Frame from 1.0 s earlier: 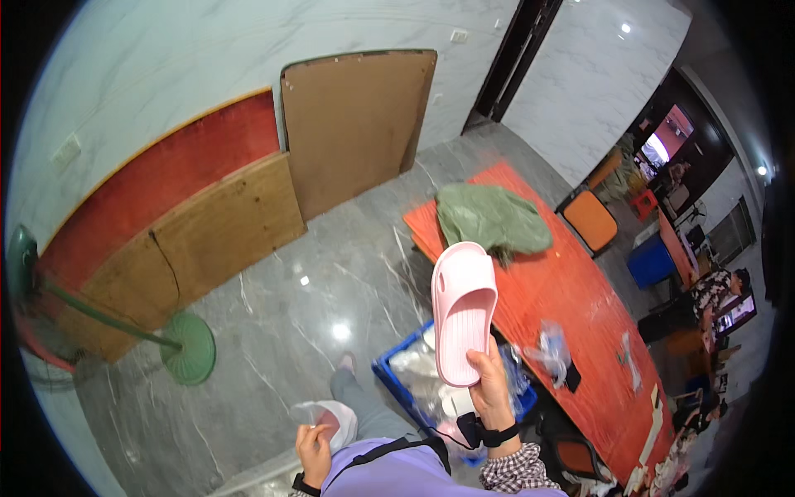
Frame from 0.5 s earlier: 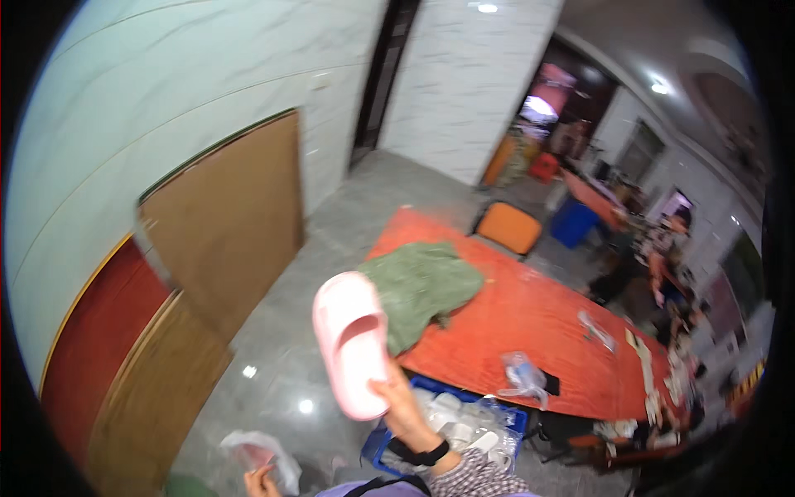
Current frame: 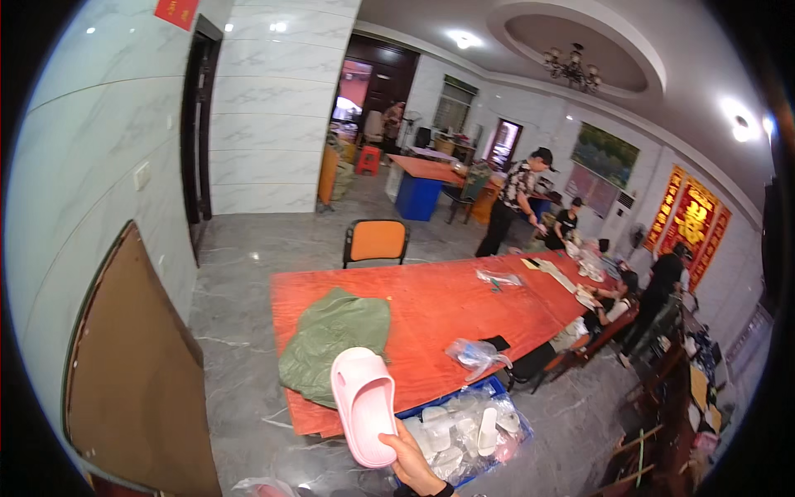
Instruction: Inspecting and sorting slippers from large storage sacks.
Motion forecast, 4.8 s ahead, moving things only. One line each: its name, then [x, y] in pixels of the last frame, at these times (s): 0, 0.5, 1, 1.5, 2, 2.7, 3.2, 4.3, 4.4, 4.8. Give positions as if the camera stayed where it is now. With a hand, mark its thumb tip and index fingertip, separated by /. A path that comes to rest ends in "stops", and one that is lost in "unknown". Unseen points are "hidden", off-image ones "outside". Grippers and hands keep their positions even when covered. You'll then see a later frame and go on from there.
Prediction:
pink slipper: [365, 405] [381, 366] [368, 371] [344, 320] [340, 239] [307, 198] [325, 183] [367, 176] [375, 178] [411, 173]
plastic bag containing a pink slipper: [265, 488] [239, 402] [230, 328] [225, 280] [234, 231] [249, 201] [267, 186] [335, 186] [340, 186] [365, 186]
left hand: outside [217, 412]/[222, 411] [208, 328]/[215, 329] [212, 281]/[216, 282] [224, 223]/[227, 222] [241, 196]/[243, 200] [259, 184]/[261, 185] [327, 186]/[329, 188] [333, 185]/[335, 188] [361, 183]/[362, 186]
right hand: [383, 437]/[382, 416] [377, 396]/[388, 382] [342, 389]/[364, 385] [319, 330]/[331, 329] [327, 250]/[334, 244] [295, 203]/[302, 200] [316, 185]/[320, 186] [354, 174]/[362, 180] [363, 176]/[370, 183] [399, 172]/[407, 178]

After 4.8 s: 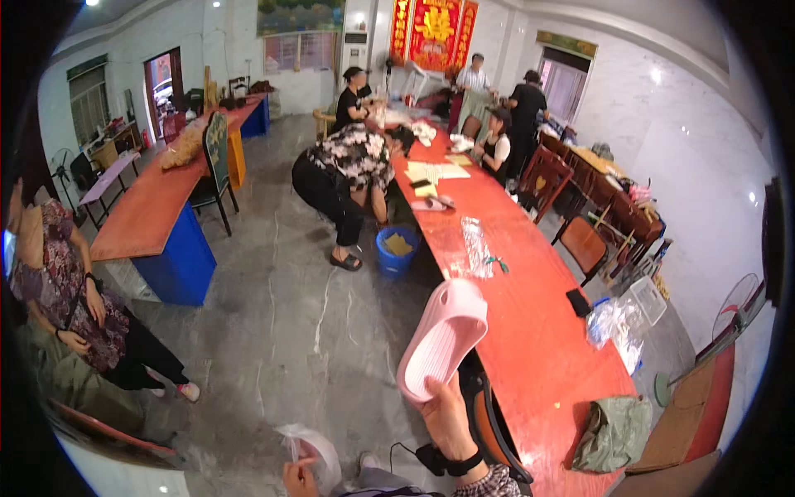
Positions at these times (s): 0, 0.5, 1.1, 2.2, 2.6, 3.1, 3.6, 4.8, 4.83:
pink slipper: [442, 339] [423, 278] [391, 227] [343, 182] [339, 194] [349, 209] [361, 208] [358, 230] [361, 230]
plastic bag containing a pink slipper: [313, 455] [307, 352] [352, 241] [367, 194] [368, 205] [376, 216] [376, 218] hidden hidden
left hand: [310, 467]/[309, 464] [299, 354]/[309, 355] [360, 247]/[359, 244] [339, 184]/[353, 186] [329, 199]/[348, 197] [343, 211]/[359, 210] [360, 216]/[364, 218] [348, 244]/[344, 241] [348, 245]/[345, 243]
right hand: [431, 382]/[440, 357] [400, 313]/[417, 300] [375, 252]/[386, 247] [361, 202]/[360, 179] [355, 214]/[352, 187] [365, 231]/[365, 207] [369, 230]/[373, 219] [359, 235]/[362, 232] [360, 235]/[363, 232]

